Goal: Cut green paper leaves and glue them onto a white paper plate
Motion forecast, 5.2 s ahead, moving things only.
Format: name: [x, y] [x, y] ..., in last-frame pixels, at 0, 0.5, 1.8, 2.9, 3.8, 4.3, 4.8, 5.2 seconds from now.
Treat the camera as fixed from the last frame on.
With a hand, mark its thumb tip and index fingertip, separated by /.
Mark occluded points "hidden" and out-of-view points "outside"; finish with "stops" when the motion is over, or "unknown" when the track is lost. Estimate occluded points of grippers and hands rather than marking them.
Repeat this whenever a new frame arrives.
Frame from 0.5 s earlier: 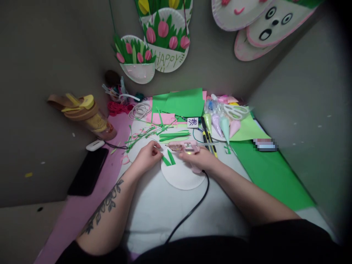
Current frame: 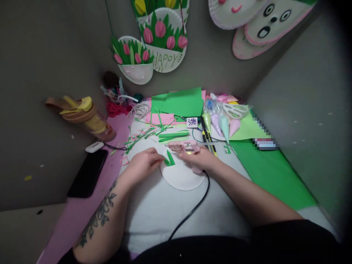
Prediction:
pink hot glue gun: [189, 149] [190, 149] [206, 154] [217, 150] [217, 152] [213, 153] stops
light green paper leaf: [172, 141] [172, 141] [172, 141] [178, 139] [154, 133] [155, 159] [159, 162] [160, 165]
left hand: [159, 159]/[165, 159] [159, 164]/[166, 165] [161, 155]/[158, 157] [172, 140]/[172, 140] [160, 135]/[155, 134] [160, 162]/[157, 166] [157, 155]/[156, 155] [158, 160]/[159, 161]
right hand: [179, 155]/[183, 157] [179, 156]/[184, 158] [196, 159]/[192, 153] [208, 156]/[204, 153] [207, 157]/[202, 155] [203, 158]/[199, 154] stops

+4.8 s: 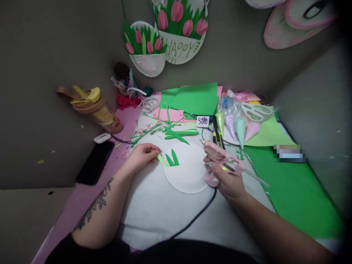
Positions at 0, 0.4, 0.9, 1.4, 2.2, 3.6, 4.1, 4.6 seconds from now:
pink hot glue gun: [222, 158] [221, 158] [218, 159] [214, 161] [185, 158] [183, 159] [184, 158] [188, 153]
light green paper leaf: [162, 160] [163, 163] [167, 167] [166, 160] [163, 163] stops
left hand: [161, 152]/[160, 152] [162, 158]/[163, 159] [165, 161]/[165, 163] [165, 157]/[164, 153] [159, 161]/[159, 163] [158, 162]/[159, 163] [159, 160]/[160, 161] [162, 157]/[162, 159]
right hand: [210, 163]/[206, 157] [209, 163]/[206, 155] [206, 164]/[203, 157] [203, 164]/[201, 159] [177, 165]/[179, 166] [178, 168]/[175, 165] [178, 168]/[178, 168] [180, 162]/[175, 155]

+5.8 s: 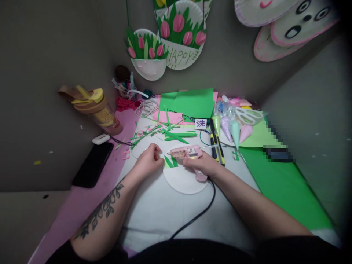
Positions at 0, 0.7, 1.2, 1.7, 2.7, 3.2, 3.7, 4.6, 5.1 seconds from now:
pink hot glue gun: [190, 153] [227, 146] [219, 155] [235, 153] [226, 159] [225, 160] [223, 160] [220, 159] [220, 159]
dark green paper leaf: [177, 137] [177, 137] [177, 137] [177, 137] [170, 141] [166, 143] [158, 144] [161, 147] [165, 146]
left hand: [161, 160]/[160, 153] [155, 150]/[155, 150] [166, 168]/[159, 167] [171, 172]/[167, 166] [179, 137]/[181, 137] [167, 138]/[163, 134] [159, 141]/[155, 140] [160, 137]/[157, 139] [162, 140]/[159, 140]
right hand: [182, 162]/[176, 154] [224, 153]/[211, 143] [212, 157]/[206, 154] [231, 154]/[218, 157] [219, 165]/[210, 160] [217, 166]/[210, 158] unknown

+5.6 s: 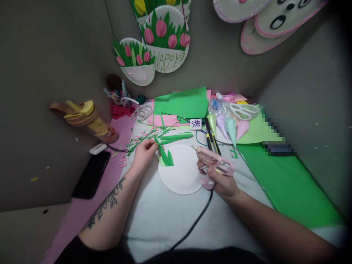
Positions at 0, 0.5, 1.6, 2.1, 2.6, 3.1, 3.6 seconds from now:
dark green paper leaf: [161, 149] [164, 151] [165, 152] [165, 152] [164, 154] [164, 156] [163, 153]
left hand: [159, 145]/[158, 147] [164, 147]/[163, 148] [167, 147]/[162, 153] [167, 144]/[167, 145] [164, 147]/[164, 147] [163, 150]/[162, 154] [161, 143]/[159, 147]

